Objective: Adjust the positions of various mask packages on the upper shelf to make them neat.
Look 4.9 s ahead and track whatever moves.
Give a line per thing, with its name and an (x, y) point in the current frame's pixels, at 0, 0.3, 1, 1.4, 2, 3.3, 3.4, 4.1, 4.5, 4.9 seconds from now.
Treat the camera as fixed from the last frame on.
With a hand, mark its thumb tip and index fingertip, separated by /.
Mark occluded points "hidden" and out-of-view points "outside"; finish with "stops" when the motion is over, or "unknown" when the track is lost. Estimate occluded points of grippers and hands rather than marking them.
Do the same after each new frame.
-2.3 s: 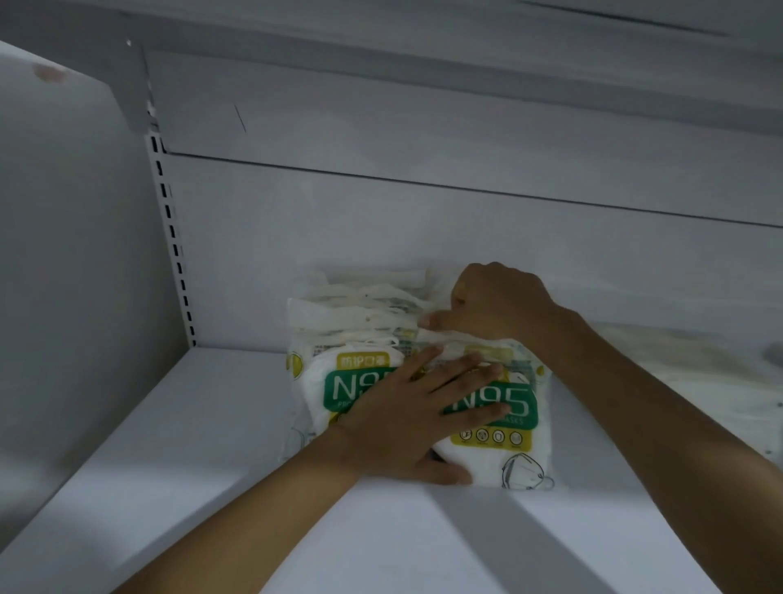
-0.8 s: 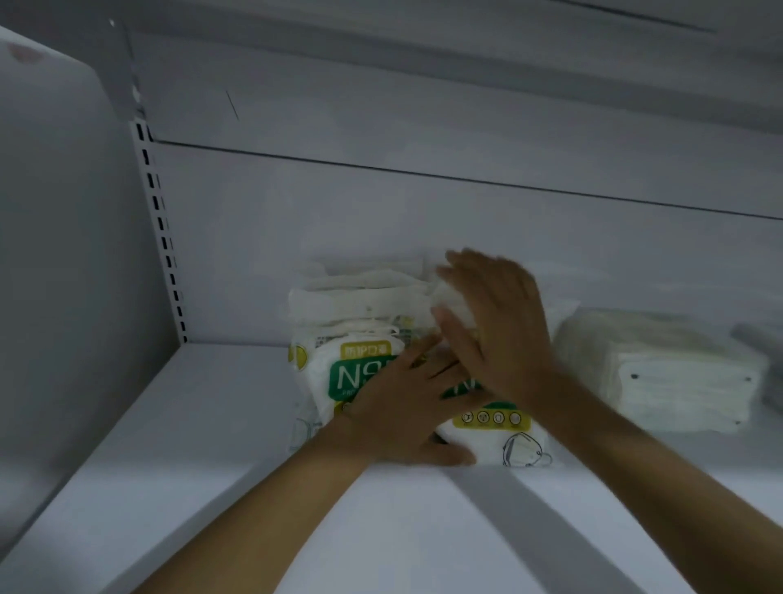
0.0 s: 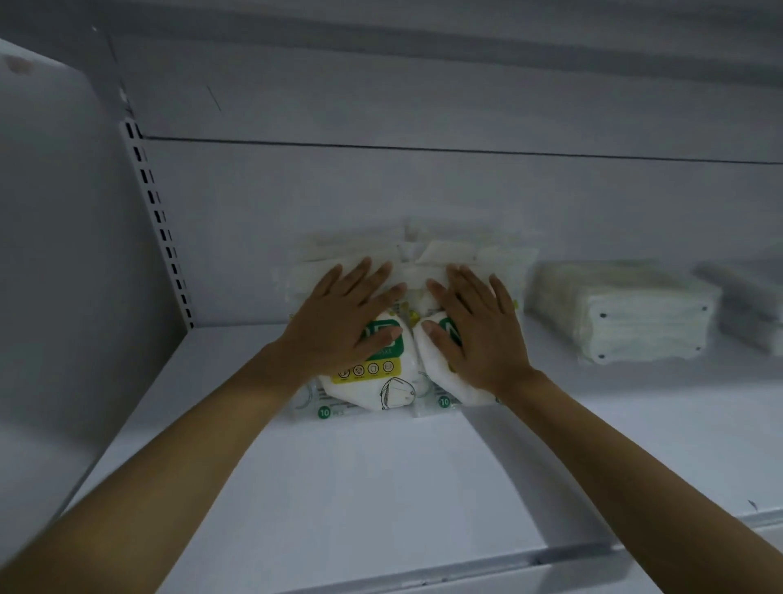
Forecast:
left hand: (399, 327)/(398, 283) (417, 319)/(406, 263) (703, 387)/(682, 357) (550, 307)/(515, 313) (573, 287)/(575, 289) outside/(778, 247) outside/(772, 263) (780, 300)/(755, 300) outside/(746, 287) outside
right hand: (430, 314)/(438, 284) (435, 311)/(447, 277) (779, 366)/(759, 352) (763, 293)/(737, 308) (719, 278)/(668, 292) outside outside outside outside outside

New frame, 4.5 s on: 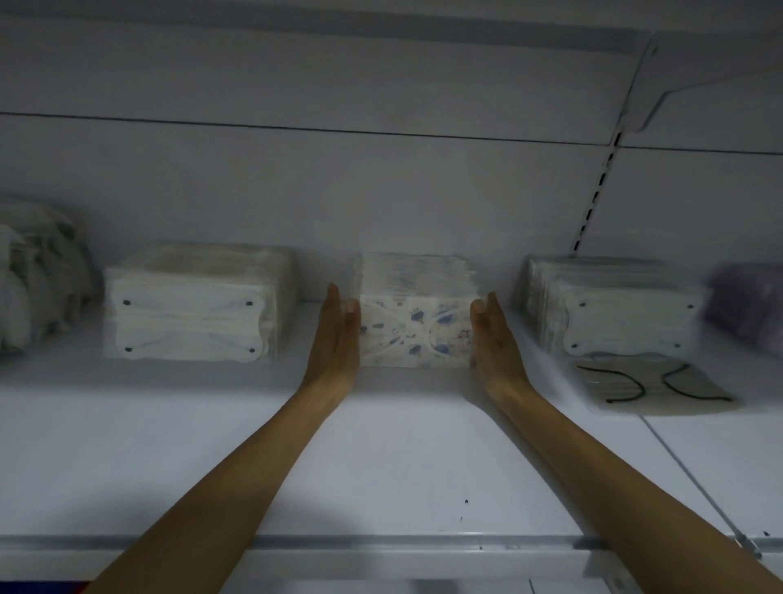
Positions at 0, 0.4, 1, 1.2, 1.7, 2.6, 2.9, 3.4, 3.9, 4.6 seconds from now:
wrapped white mask with black ear loops: (653, 385) (653, 385) (628, 382) (632, 382) (620, 326) (614, 326) (608, 327) (607, 328) (610, 328) (623, 333)
left hand: (347, 296)/(337, 281) (546, 358)/(518, 281) (641, 416)/(616, 387) (639, 408)/(617, 398) (595, 319)/(579, 301) (582, 328)/(540, 287) (591, 338)/(532, 287) (605, 333)/(504, 295) (627, 338)/(545, 296) (604, 339)/(565, 299)
right hand: (477, 299)/(490, 287) (542, 315)/(571, 262) (735, 412)/(711, 376) (756, 415)/(710, 387) (704, 326)/(729, 330) (693, 323)/(704, 326) (691, 322)/(701, 318) (732, 299)/(715, 298) (737, 272)/(679, 276) (730, 275)/(715, 247)

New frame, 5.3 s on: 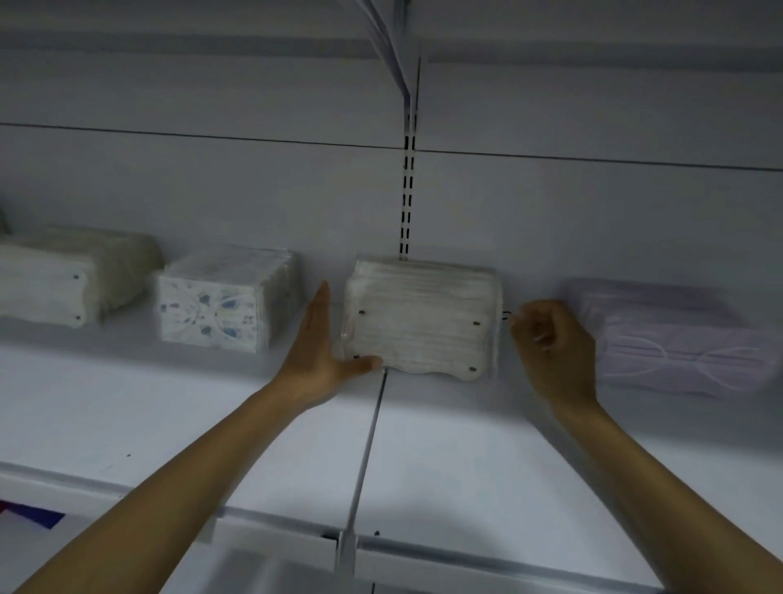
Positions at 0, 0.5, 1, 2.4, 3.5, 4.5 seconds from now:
left hand: (383, 365)/(325, 285) (382, 364)/(322, 287) (387, 358)/(331, 283) (352, 370)/(309, 303) (598, 343)/(542, 297) (680, 351)/(581, 300)
right hand: (512, 325)/(522, 321) (465, 367)/(511, 336) (462, 358)/(515, 317) (472, 382)/(519, 337) (740, 348)/(769, 316) (760, 332)/(752, 311)

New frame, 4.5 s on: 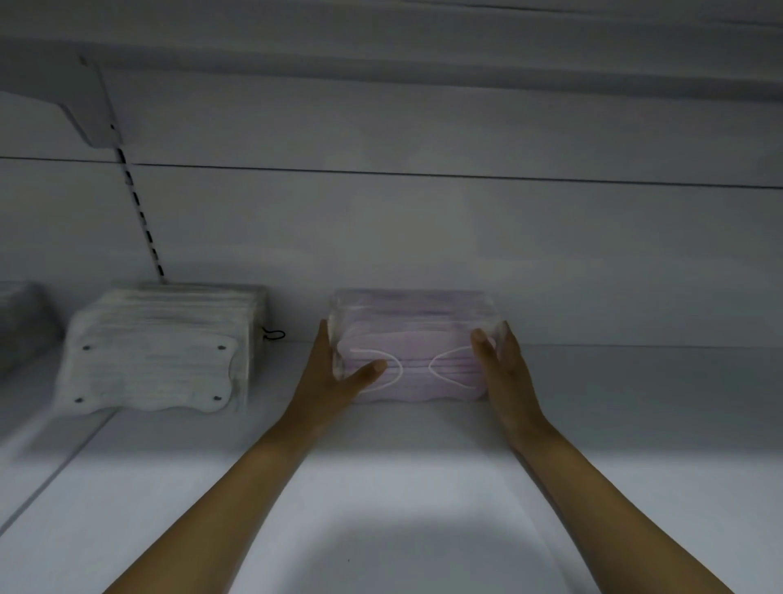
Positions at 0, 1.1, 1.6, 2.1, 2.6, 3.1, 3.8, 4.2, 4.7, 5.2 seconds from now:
wrapped white mask with black ear loops: (150, 371) (150, 371) (150, 371) (150, 371) (150, 371) (150, 371) (150, 371) (153, 375) (182, 370) (182, 369)
left hand: (390, 362)/(342, 313) (387, 372)/(352, 315) (375, 380)/(352, 322) (384, 369)/(348, 322) (385, 368)/(349, 319) (395, 364)/(341, 297) (102, 396)/(95, 401) (39, 423)/(52, 411) (137, 383)/(144, 292) (131, 398)/(139, 321)
right hand: (476, 335)/(494, 312) (366, 336)/(397, 277) (326, 328)/(356, 287) (414, 288)/(432, 268) (513, 303)/(476, 314) (475, 326)/(489, 307) (256, 409)/(239, 414) (219, 404)/(217, 404) (209, 379)/(274, 335) (212, 378)/(238, 351)

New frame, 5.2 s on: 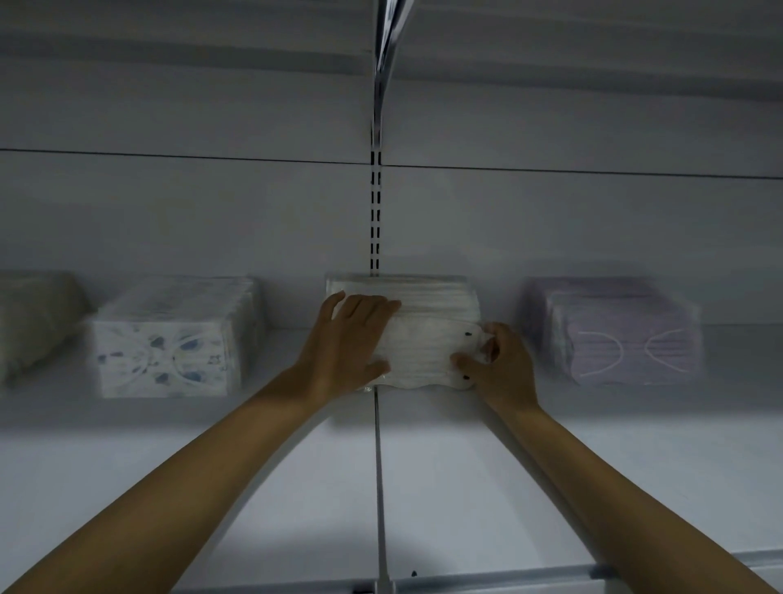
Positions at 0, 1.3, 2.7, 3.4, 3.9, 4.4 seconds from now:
wrapped white mask with black ear loops: (412, 352) (423, 299) (402, 347) stops
left hand: (380, 378)/(386, 308) (415, 275)/(410, 272) (362, 353)/(306, 312) (367, 336)/(330, 321) (363, 342)/(340, 326) (361, 360)/(313, 297)
right hand: (452, 357)/(477, 333) (434, 345)/(455, 323) (448, 348)/(483, 326) (437, 329)/(475, 317) (443, 325)/(468, 318) (463, 315)/(503, 295)

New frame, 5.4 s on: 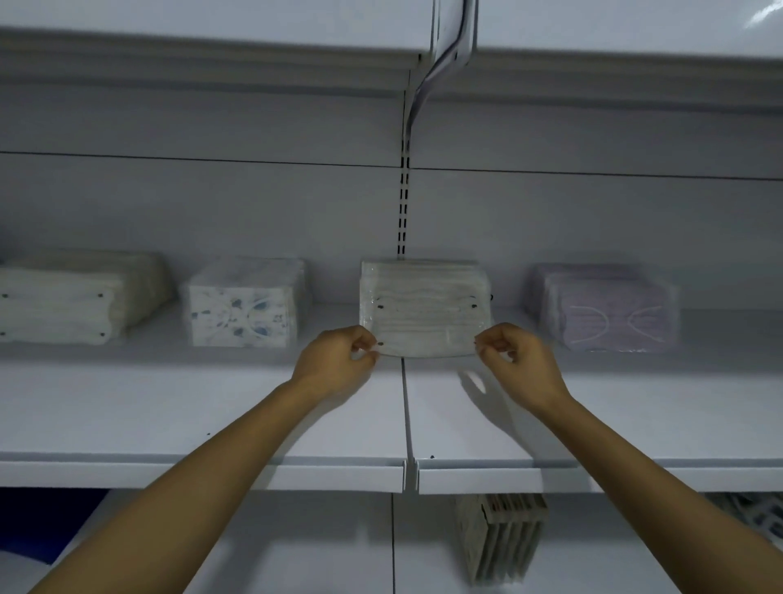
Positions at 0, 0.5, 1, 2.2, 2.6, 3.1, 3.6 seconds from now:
left hand: (374, 352)/(374, 346) (391, 359)/(351, 300) (396, 330)/(372, 282) (404, 318)/(376, 284) (406, 311)/(371, 287) (390, 300)/(362, 276) (398, 297)/(375, 266)
right hand: (481, 347)/(476, 343) (470, 355)/(505, 316) (454, 331)/(482, 297) (444, 314)/(465, 287) (444, 307)/(469, 286) (451, 301)/(475, 286) (459, 297)/(486, 281)

